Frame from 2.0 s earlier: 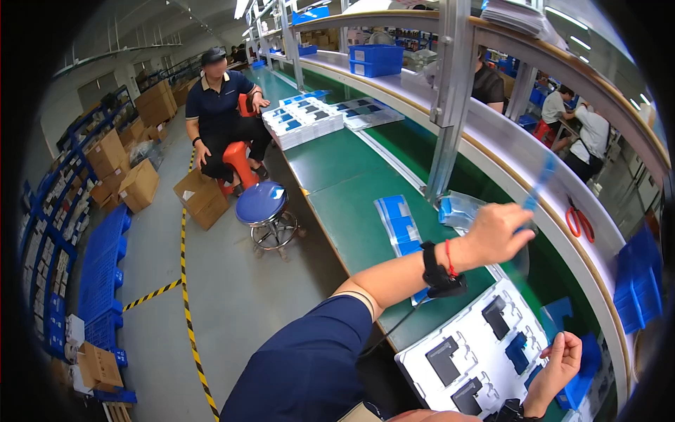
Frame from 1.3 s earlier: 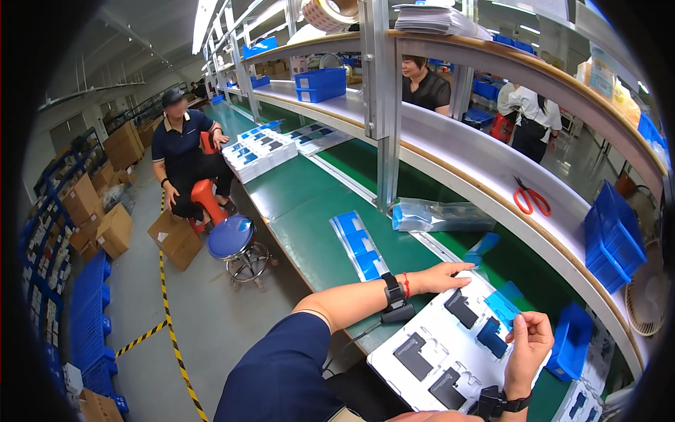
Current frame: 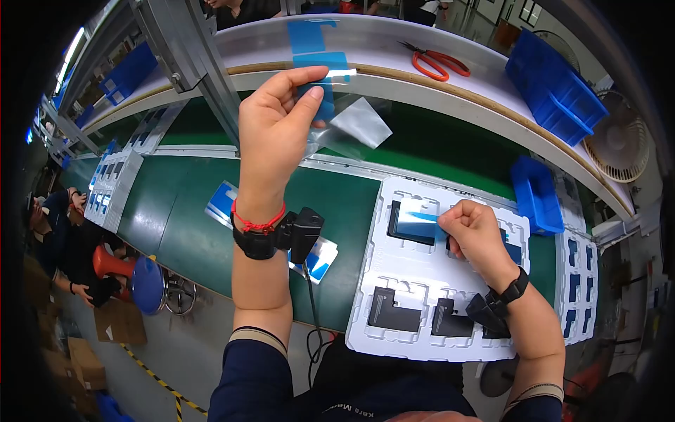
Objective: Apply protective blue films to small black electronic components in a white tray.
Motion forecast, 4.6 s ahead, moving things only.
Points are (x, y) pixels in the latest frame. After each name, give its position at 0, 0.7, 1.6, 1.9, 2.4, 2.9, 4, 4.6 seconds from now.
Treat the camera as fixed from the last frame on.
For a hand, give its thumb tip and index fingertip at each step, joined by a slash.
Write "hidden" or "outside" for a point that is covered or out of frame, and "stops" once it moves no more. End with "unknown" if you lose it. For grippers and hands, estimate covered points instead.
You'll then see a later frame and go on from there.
clear plastic backing strip: (327, 82) (329, 93) (336, 100) (340, 101) (340, 107) (344, 95) (372, 102) (375, 100)
blue L-shaped protective film: (420, 220) hidden (405, 224) (407, 226) (406, 227) (404, 225) (412, 217) (413, 217)
left hand: (320, 90)/(325, 70) (324, 92)/(329, 73) (332, 96)/(337, 78) (336, 97)/(340, 79) (339, 99)/(344, 83) (351, 110)/(356, 91) (375, 113)/(380, 102) (377, 113)/(383, 104)

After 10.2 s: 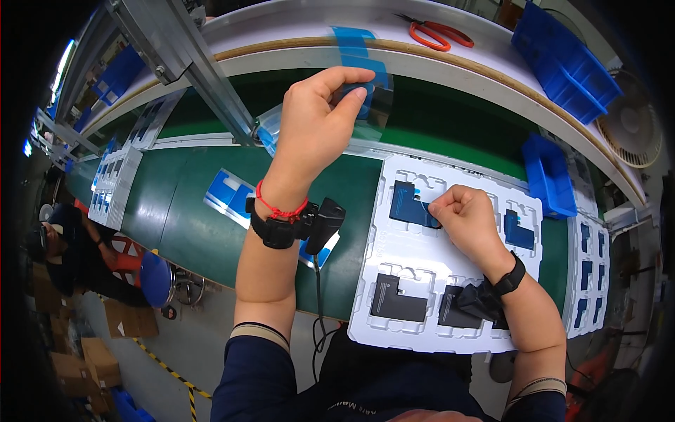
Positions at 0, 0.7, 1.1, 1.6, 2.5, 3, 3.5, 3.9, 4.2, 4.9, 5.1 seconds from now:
clear plastic backing strip: (365, 84) (409, 92) (469, 150) (475, 180) (473, 166) (474, 182) (475, 179) (415, 151) (425, 166) stops
blue L-shaped protective film: hidden hidden hidden (487, 169) (524, 166) (479, 169) (516, 157) (534, 269) (499, 308) stops
blue L-shaped protective film: hidden hidden hidden hidden (464, 150) (469, 156) (473, 162) (425, 120) (431, 131) stops
left hand: (361, 92)/(369, 77) (408, 119)/(415, 81) (446, 189)/(475, 125) (475, 185)/(463, 184) (472, 185)/(456, 175) (461, 191)/(443, 190) (475, 193)/(470, 177) (412, 145)/(424, 127) (417, 152)/(433, 137) (414, 154)/(428, 137) (414, 154)/(425, 137)
right hand: (434, 208)/(435, 213) (471, 188)/(484, 161) (474, 193)/(481, 153) (492, 184)/(496, 174) (520, 174)/(535, 151) (491, 182)/(503, 148) (546, 181)/(546, 185) (558, 277)/(561, 280) (525, 312)/(528, 315) (518, 313)/(522, 315) (518, 312)/(521, 316)

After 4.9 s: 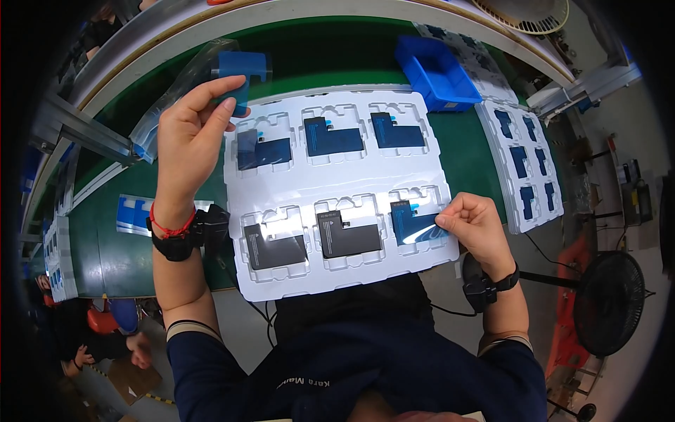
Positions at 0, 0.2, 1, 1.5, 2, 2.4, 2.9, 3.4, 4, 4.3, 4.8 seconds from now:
clear plastic backing strip: (245, 111) (245, 111) (250, 94) (279, 123) (303, 120) (308, 112) (295, 80) (255, 87) (279, 114) (279, 136) (220, 130)
blue L-shaped protective film: (416, 225) (415, 224) (415, 219) hidden hidden hidden (388, 132) stops
blue L-shaped protective film: (239, 76) (240, 76) (251, 68) (284, 105) (303, 111) (307, 106) (335, 62) (374, 62) (284, 95) (304, 114) (381, 166)
left hand: (230, 103)/(241, 81) (230, 104)/(240, 83) (237, 101)/(245, 66) (276, 125)/(269, 73) (302, 139)/(306, 79) (290, 133)/(302, 78) (259, 86)/(266, 77) (221, 83)/(235, 77) (276, 105)/(281, 109) (285, 122)/(290, 121) (224, 99)/(229, 74)
right hand: (438, 220)/(444, 221) (437, 219)/(443, 221) (438, 217)/(449, 202) (292, 164)/(302, 139) (329, 130)/(325, 115) (341, 104)/(344, 111) (369, 67)/(367, 83) (385, 61)/(374, 64) (336, 104)/(335, 67) (329, 113)/(331, 109) (414, 171)/(421, 173)

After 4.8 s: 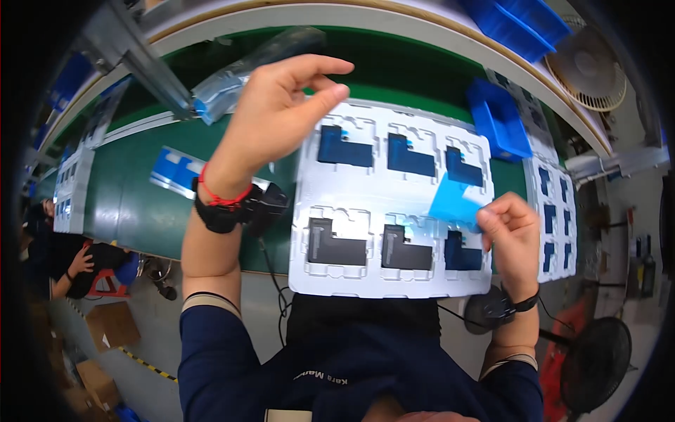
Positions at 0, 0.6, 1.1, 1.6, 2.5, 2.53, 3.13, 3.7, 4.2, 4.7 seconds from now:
clear plastic backing strip: (322, 121) (334, 139) (335, 140) (335, 140) (335, 137) (335, 137) (332, 136) (341, 152) stops
blue L-shaped protective film: (456, 203) (408, 254) (408, 254) (406, 255) (403, 257) (403, 257) (406, 259) (409, 251) (407, 246) (407, 242)
left hand: (337, 94)/(345, 71) (346, 103)/(351, 88) (350, 104)/(354, 90) (351, 105)/(353, 91) (350, 106)/(353, 94) (350, 106)/(354, 93) (345, 107)/(350, 94) (358, 111)/(361, 100) (366, 112)/(364, 101) (365, 111)/(364, 101)
right hand: (480, 214)/(484, 217) (432, 257)/(436, 262) (430, 257)/(435, 263) (429, 258)/(432, 264) (426, 259)/(433, 266) (426, 260)/(433, 266) (445, 257)/(453, 228) (435, 262)/(442, 261) (433, 258)/(436, 254) (432, 256)/(436, 244)

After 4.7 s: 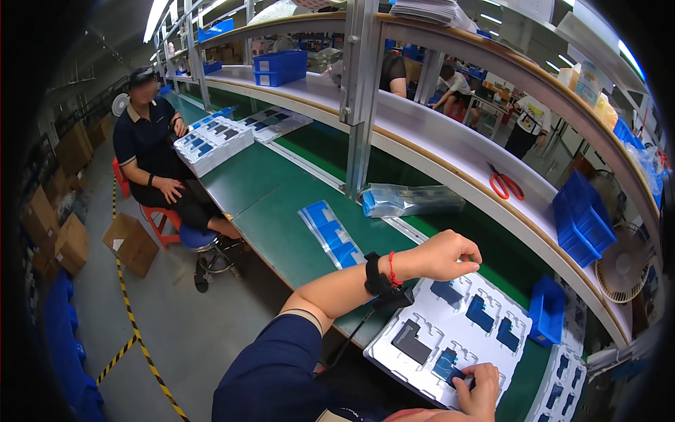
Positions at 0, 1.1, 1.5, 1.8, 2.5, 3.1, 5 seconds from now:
blue L-shaped protective film: (448, 366) (448, 367) (424, 391) (445, 373) (442, 376) (441, 377) (448, 366)
right hand: (459, 383)/(467, 376) (463, 384)/(464, 381) (440, 404)/(444, 401) (461, 382)/(461, 384) (459, 380)/(461, 383) (458, 380)/(459, 384) outside

